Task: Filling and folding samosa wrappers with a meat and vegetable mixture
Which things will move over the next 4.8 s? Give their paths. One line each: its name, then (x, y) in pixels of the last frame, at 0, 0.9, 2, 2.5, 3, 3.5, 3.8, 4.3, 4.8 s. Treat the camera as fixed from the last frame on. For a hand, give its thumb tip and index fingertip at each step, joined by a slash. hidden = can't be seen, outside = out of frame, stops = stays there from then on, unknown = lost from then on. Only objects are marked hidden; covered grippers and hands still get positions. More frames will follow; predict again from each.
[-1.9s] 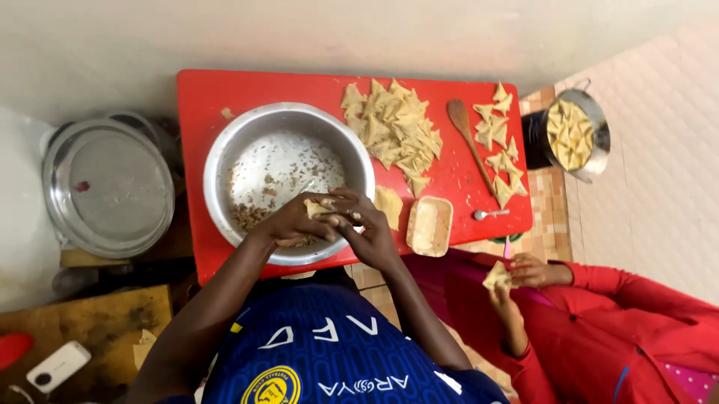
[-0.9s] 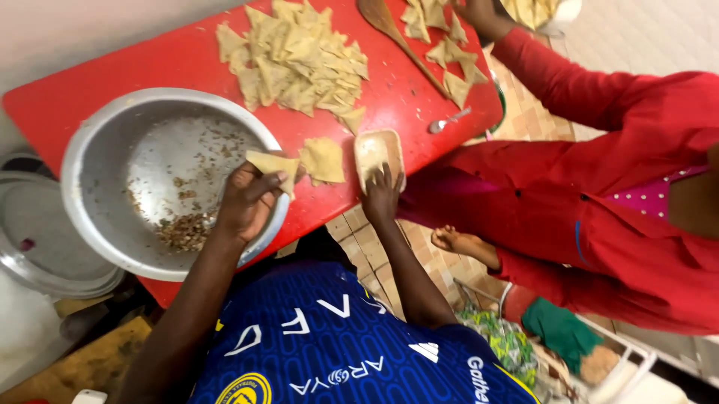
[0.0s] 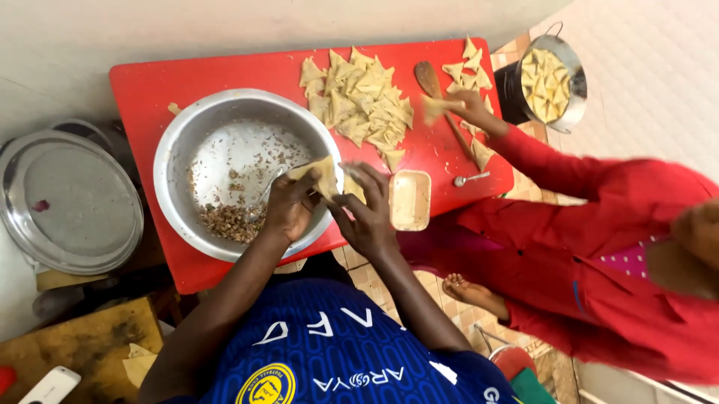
folded samosa wrapper: (318, 175) (394, 158) (385, 152) stops
pale samosa wrapper: (355, 189) (355, 189) (355, 189) (329, 180) (309, 176) (293, 185) (288, 195) (249, 184) (270, 183)
left hand: (319, 173)/(319, 165) (394, 168)/(398, 155) (331, 203)/(332, 191) (314, 192)/(311, 177) (291, 184)/(291, 174) (271, 190)/(260, 175) (277, 220)/(270, 176) (265, 210)/(249, 177) (270, 188)/(259, 160)
right hand: (326, 199)/(334, 199) (367, 205)/(363, 193) (386, 162)/(383, 156) (340, 180)/(347, 167) (309, 181)/(314, 168) (297, 184)/(303, 171) (286, 172)/(287, 161) (208, 172)/(200, 163) (229, 156)/(212, 148)

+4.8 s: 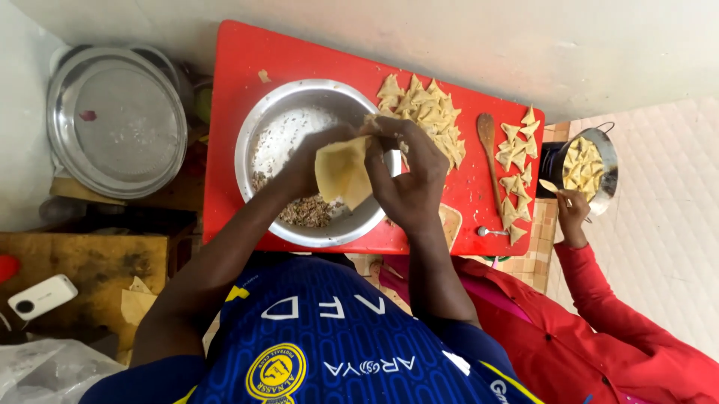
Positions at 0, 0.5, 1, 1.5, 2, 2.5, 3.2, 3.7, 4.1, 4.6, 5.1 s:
pale samosa wrapper: (344, 171) (311, 166) (276, 162) (269, 153) (283, 165) (317, 172) (307, 179) (317, 178) (317, 185) (341, 196) (382, 197)
metal filling spoon: hidden hidden hidden (320, 138) (337, 176) (340, 173) hidden hidden (331, 173) stops
left hand: (360, 177)/(360, 148) (306, 199)/(306, 135) (277, 198)/(267, 128) (273, 184)/(256, 121) (288, 190)/(278, 138) (327, 193)/(324, 150) (320, 205)/(310, 147) (337, 201)/(329, 180) (337, 207)/(341, 199) (355, 232)/(373, 202) (387, 197)/(387, 188)
right hand: (376, 138)/(372, 127) (335, 119)/(333, 119) (322, 178)/(321, 179) (332, 154)/(331, 154) (361, 189)/(352, 183) (354, 189)/(350, 185) (319, 172)/(324, 169) (347, 200)/(342, 172) (333, 211)/(322, 187) (356, 212)/(358, 204) (418, 218)/(430, 204)

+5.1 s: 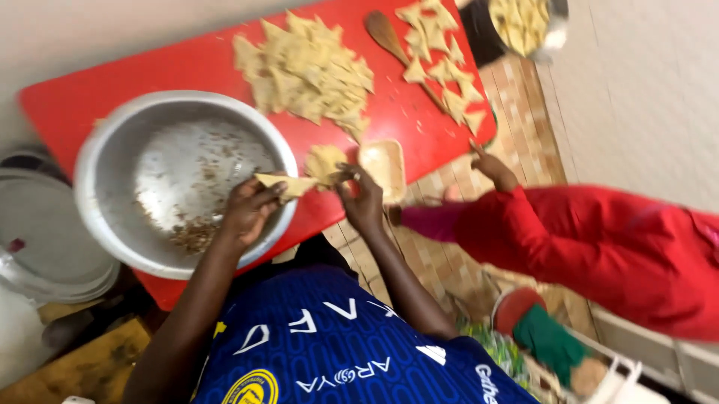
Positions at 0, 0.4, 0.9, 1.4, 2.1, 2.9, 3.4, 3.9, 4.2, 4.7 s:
pale samosa wrapper: (286, 185) (283, 165) (286, 199) (259, 183) (365, 122) (350, 119) stops
pale samosa wrapper: (326, 164) (326, 164) (326, 164) (326, 164) (326, 164) (324, 167) (305, 115) (342, 158) (315, 163) (236, 195)
left hand: (286, 185)/(285, 173) (282, 176)/(277, 160) (290, 209)/(290, 189) (262, 167)/(263, 161) (375, 119)/(378, 110) (278, 176)/(277, 165) (308, 178)/(309, 155) (337, 172)/(344, 146) (301, 166)/(291, 144) (265, 239)/(241, 164)
right hand: (335, 183)/(337, 164) (360, 201)/(368, 181) (358, 184)/(376, 175) (268, 212)/(280, 209) (358, 183)/(363, 176) (343, 182)/(337, 172) (323, 143)/(319, 139) (358, 150)/(361, 134) (313, 165)/(316, 143) (224, 158)/(218, 145)

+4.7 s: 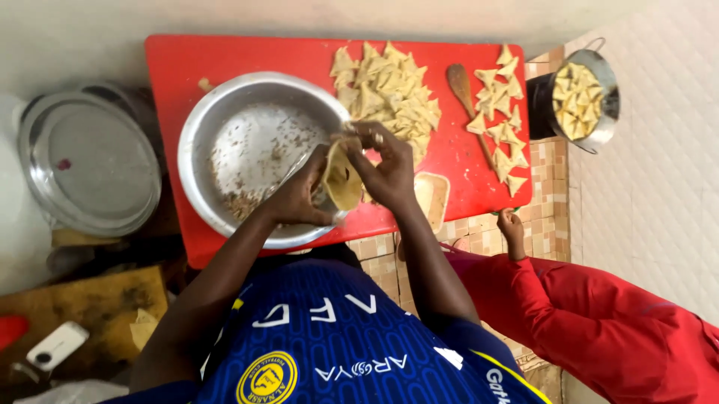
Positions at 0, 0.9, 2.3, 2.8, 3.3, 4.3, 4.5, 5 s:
pale samosa wrapper: (343, 176) (228, 181) (271, 175) (282, 175) (277, 173) (346, 180) (345, 178) (343, 165)
metal filling spoon: (291, 171) hidden (309, 141) hidden hidden hidden hidden hidden
left hand: (342, 224)/(344, 153) (247, 211)/(225, 147) (286, 202)/(272, 151) (297, 207)/(286, 167) (306, 191)/(302, 173) (342, 179)/(346, 166) (347, 178)/(348, 166) (351, 173)/(354, 156)
right hand: (342, 142)/(344, 130) (304, 177)/(301, 168) (321, 158)/(324, 158) (286, 158)/(303, 148) (309, 195)/(289, 160) (358, 186)/(368, 172) (408, 208)/(414, 194) (395, 222)/(405, 210)

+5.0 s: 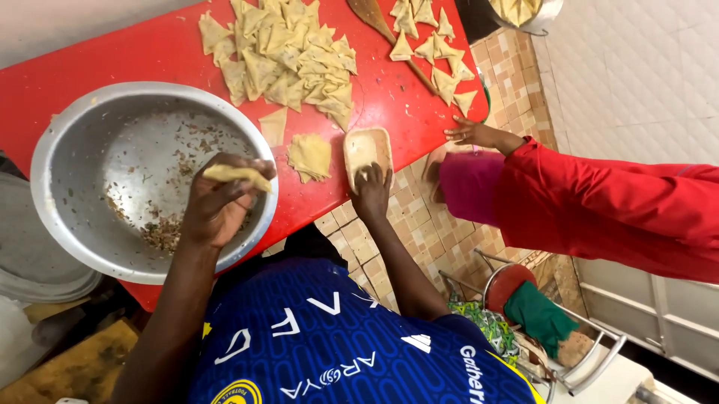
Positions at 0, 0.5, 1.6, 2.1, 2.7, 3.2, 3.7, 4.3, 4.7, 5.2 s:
pale samosa wrapper: (237, 175) (275, 202) (375, 99) (351, 104) stops
small samosa wrapper: (274, 126) (274, 126) (274, 126) (275, 135) (230, 175) (203, 209) (108, 266) (82, 266) (83, 266) (91, 248)
metal filling spoon: hidden (212, 199) (212, 199) (212, 199) (212, 199) (212, 199) (230, 197) (245, 196) (253, 195) (203, 181)
left hand: (249, 182)/(244, 160) (282, 215)/(276, 176) (381, 105)/(384, 95) (261, 111)/(257, 99) (247, 175)/(249, 144) (223, 203)/(209, 172) (203, 248)/(161, 196) (148, 267)/(108, 220) (138, 268)/(118, 229) (152, 246)/(138, 208)
right hand: (349, 192)/(355, 176) (294, 231)/(304, 197) (362, 189)/(368, 177) (290, 134)/(274, 116) (262, 159)/(265, 140) (230, 201)/(226, 174) (117, 220)/(120, 200) (222, 195)/(223, 185) (244, 201)/(247, 197) (186, 209)/(175, 202)

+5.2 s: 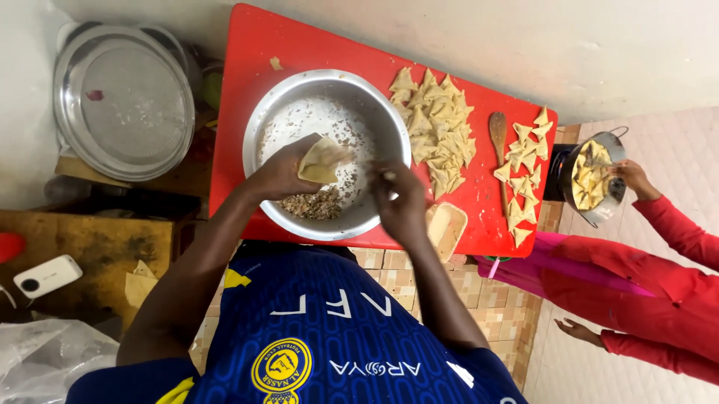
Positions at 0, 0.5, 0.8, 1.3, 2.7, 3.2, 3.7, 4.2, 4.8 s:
small samosa wrapper: (322, 160) (335, 180) (332, 167) (337, 180) (429, 184) (440, 178) (438, 200) (451, 187) (458, 135)
metal filling spoon: (359, 164) (357, 172) (356, 176) hidden (329, 165) stops
left hand: (320, 183)/(330, 153) (335, 216)/(344, 167) (343, 196)/(345, 175) (346, 196)/(342, 190) (412, 183)/(410, 174) (425, 186)/(430, 173) (421, 214)/(430, 184) (436, 192)/(439, 166) (445, 155)/(450, 142)
right hand: (371, 176)/(370, 167) (346, 166)/(364, 159) (368, 184)/(370, 192) (341, 205)/(335, 180) (415, 247)/(428, 236) (420, 232)/(438, 236) (436, 222)/(457, 200) (429, 199)/(457, 192) (410, 215)/(412, 201)

